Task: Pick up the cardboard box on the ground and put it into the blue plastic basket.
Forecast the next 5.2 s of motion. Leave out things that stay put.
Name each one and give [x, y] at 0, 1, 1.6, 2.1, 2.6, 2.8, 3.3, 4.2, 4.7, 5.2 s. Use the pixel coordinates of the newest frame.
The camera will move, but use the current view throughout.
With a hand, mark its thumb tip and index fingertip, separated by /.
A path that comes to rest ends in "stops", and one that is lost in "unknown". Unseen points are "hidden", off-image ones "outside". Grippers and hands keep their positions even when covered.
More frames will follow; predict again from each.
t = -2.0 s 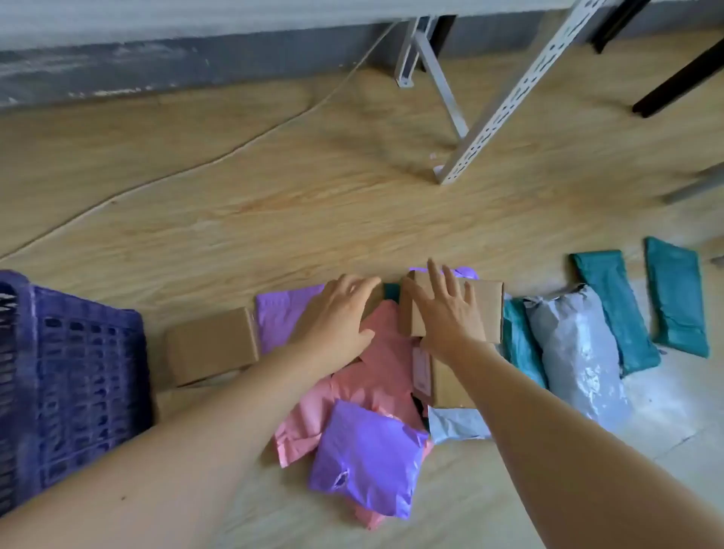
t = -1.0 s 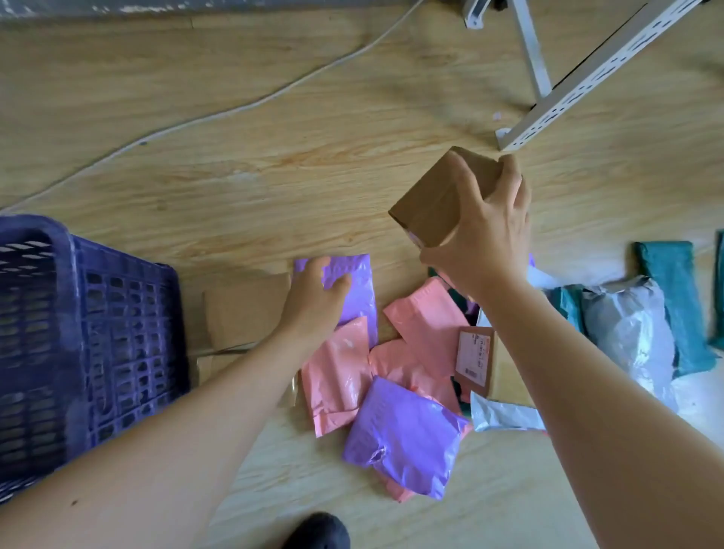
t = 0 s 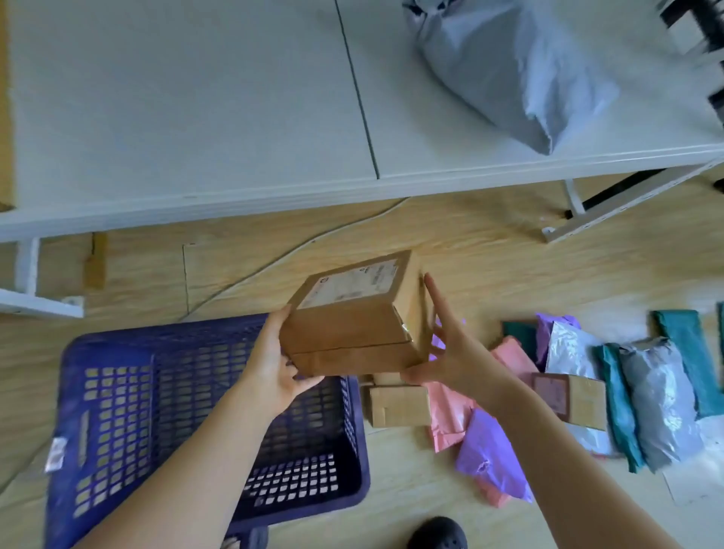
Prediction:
cardboard box with yellow-marked label: [356, 317] [242, 395] [259, 365] [232, 364] [180, 370] [181, 362] [180, 366] [183, 357] stops
left hand: [296, 307]/[306, 320] [187, 412]/[202, 410] [227, 373]/[227, 376] [202, 400]/[193, 382] [146, 404]/[134, 388] [148, 394]/[126, 382] [156, 409]/[132, 380] [211, 433]/[219, 401] [342, 431]/[351, 403] [430, 420]/[444, 398]
right hand: [399, 386]/[423, 275] [263, 409]/[284, 373] [272, 370]/[296, 347] [252, 390]/[259, 363] [191, 398]/[202, 367] [187, 396]/[205, 360] [193, 398]/[196, 367] [251, 418]/[238, 410] [383, 409]/[372, 401] [503, 406]/[491, 388]

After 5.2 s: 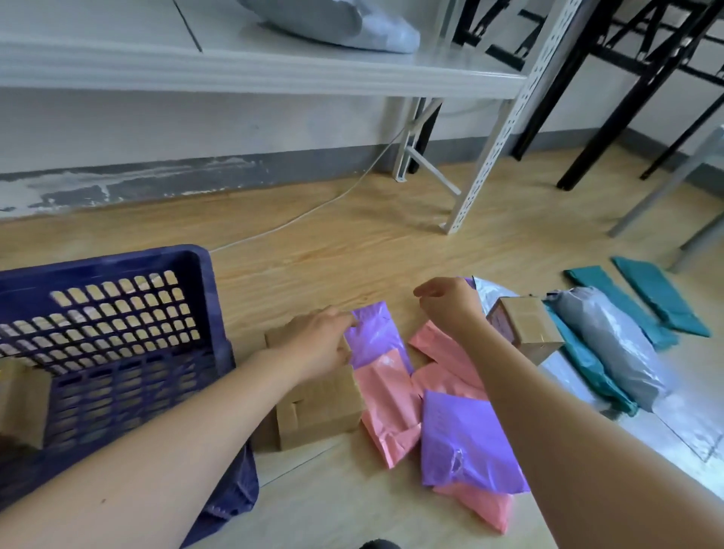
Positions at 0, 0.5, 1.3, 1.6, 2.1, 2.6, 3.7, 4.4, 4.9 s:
cardboard box with red-marked label: [525, 328] [516, 327] [484, 303] [442, 266] [242, 235] outside outside outside outside
left hand: [346, 344]/[359, 316] [425, 334]/[436, 301] [401, 326]/[406, 287] [351, 294]/[323, 253] [136, 215]/[168, 259] outside outside outside outside
right hand: [430, 300]/[413, 291] [514, 327]/[527, 304] [487, 283]/[510, 271] [466, 227]/[466, 224] [309, 200]/[318, 212] [39, 261]/[89, 259] outside outside outside

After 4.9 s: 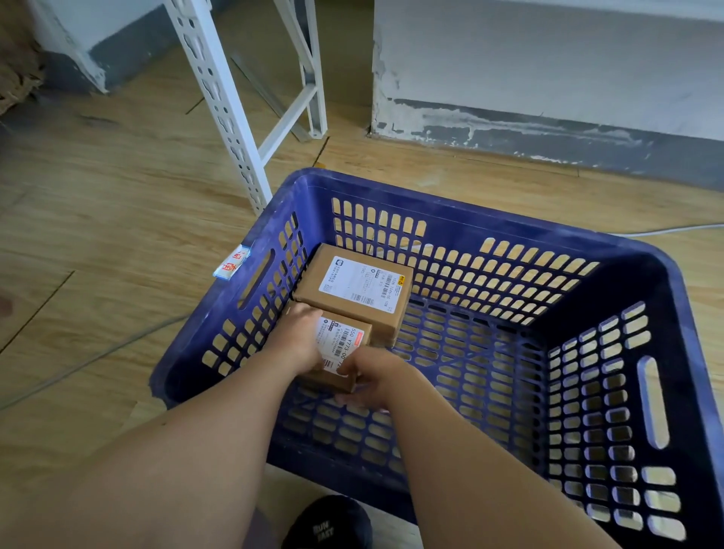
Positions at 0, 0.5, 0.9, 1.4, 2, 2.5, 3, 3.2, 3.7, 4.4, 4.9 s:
cardboard box with blue-marked label: [711, 535] [711, 535] [711, 535] [711, 535] [711, 535] [695, 527] outside outside outside outside outside
left hand: [322, 357]/[320, 313] [342, 318]/[351, 305] [447, 310]/[456, 298] [645, 338]/[654, 319] outside [679, 486]/[678, 455] outside outside outside outside/[668, 229] [601, 428]/[583, 198]
right hand: [337, 375]/[341, 359] [423, 332]/[422, 331] [509, 329]/[504, 324] outside outside outside/[708, 461] outside outside outside outside outside

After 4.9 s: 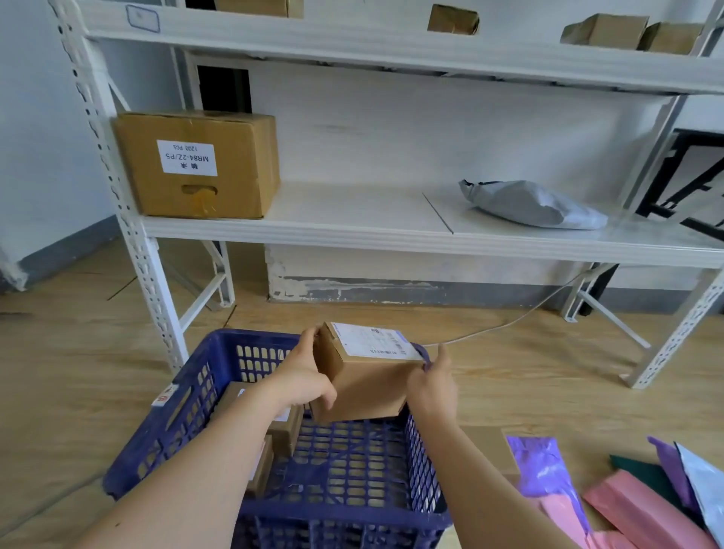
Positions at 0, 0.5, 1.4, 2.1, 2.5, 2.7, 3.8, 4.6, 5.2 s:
cardboard box with blue-marked label: [364, 371] [313, 431] [260, 479] [292, 482] [299, 485] [303, 486] [310, 472] [312, 440] [285, 401]
left hand: [334, 404]/[322, 325] [247, 449]/[272, 425] [221, 470]/[221, 478] [264, 436]/[256, 465] [247, 451]/[250, 479] [249, 451]/[254, 472] [263, 451]/[257, 475] [275, 412]/[279, 425] [253, 379]/[257, 394]
right hand: [423, 373]/[433, 344] [351, 391]/[360, 406] [279, 457]/[292, 473] [305, 431]/[322, 453] [313, 441]/[326, 459] [317, 448]/[328, 466] [328, 426]/[330, 457] [345, 400]/[349, 417] [322, 375]/[315, 383]

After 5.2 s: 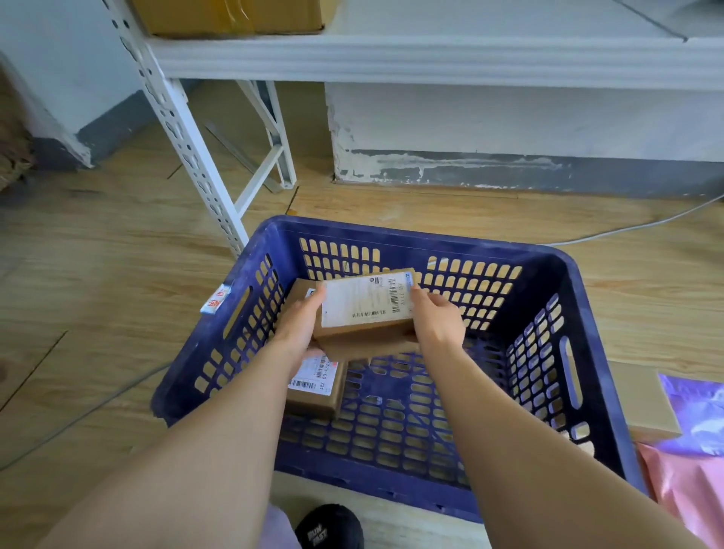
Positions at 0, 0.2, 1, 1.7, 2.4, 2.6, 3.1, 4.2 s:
cardboard box with red-marked label: [313, 381] [313, 381] [313, 381] [302, 365] [307, 397] [303, 402] [282, 384] [289, 362]
cardboard box with blue-marked label: [365, 314] [340, 300] [314, 280] stops
left hand: [323, 285]/[329, 302] [305, 287]/[304, 280] [298, 310]/[272, 287] [289, 354]/[278, 341] [280, 398]/[279, 377] [282, 396]/[274, 400] [284, 367]/[277, 354] [392, 320]/[393, 319]
right hand: [417, 286]/[406, 296] [376, 299]/[385, 288] [350, 297]/[345, 279] [339, 364]/[337, 363] [344, 395]/[353, 401] [342, 379]/[342, 382] [316, 395]/[300, 382] [444, 343]/[436, 331]

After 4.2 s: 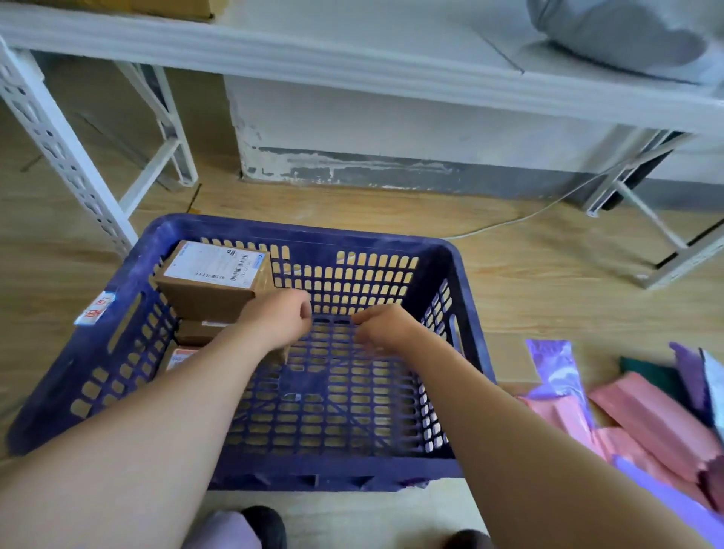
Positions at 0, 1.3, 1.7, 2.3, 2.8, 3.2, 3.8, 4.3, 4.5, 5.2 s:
cardboard box with long white label: [515, 392] [515, 392] [509, 358] [566, 355] [633, 310] [503, 291] [377, 308] [280, 377] [274, 397] [263, 393]
left hand: [309, 316]/[310, 315] [500, 300]/[506, 294] [495, 291]/[501, 287] [511, 283]/[519, 264] [487, 273]/[458, 260] [443, 254]/[446, 282] [335, 284]/[344, 283] [256, 358]/[259, 357] [256, 389]/[248, 390] [231, 390]/[229, 369]
right hand: [359, 333]/[352, 322] [498, 364]/[485, 323] [499, 387]/[475, 322] [555, 338]/[581, 301] [626, 269]/[600, 262] [530, 261]/[496, 276] [380, 276]/[381, 290] [289, 362]/[299, 368] [282, 389]/[294, 394] [283, 398]/[275, 395]

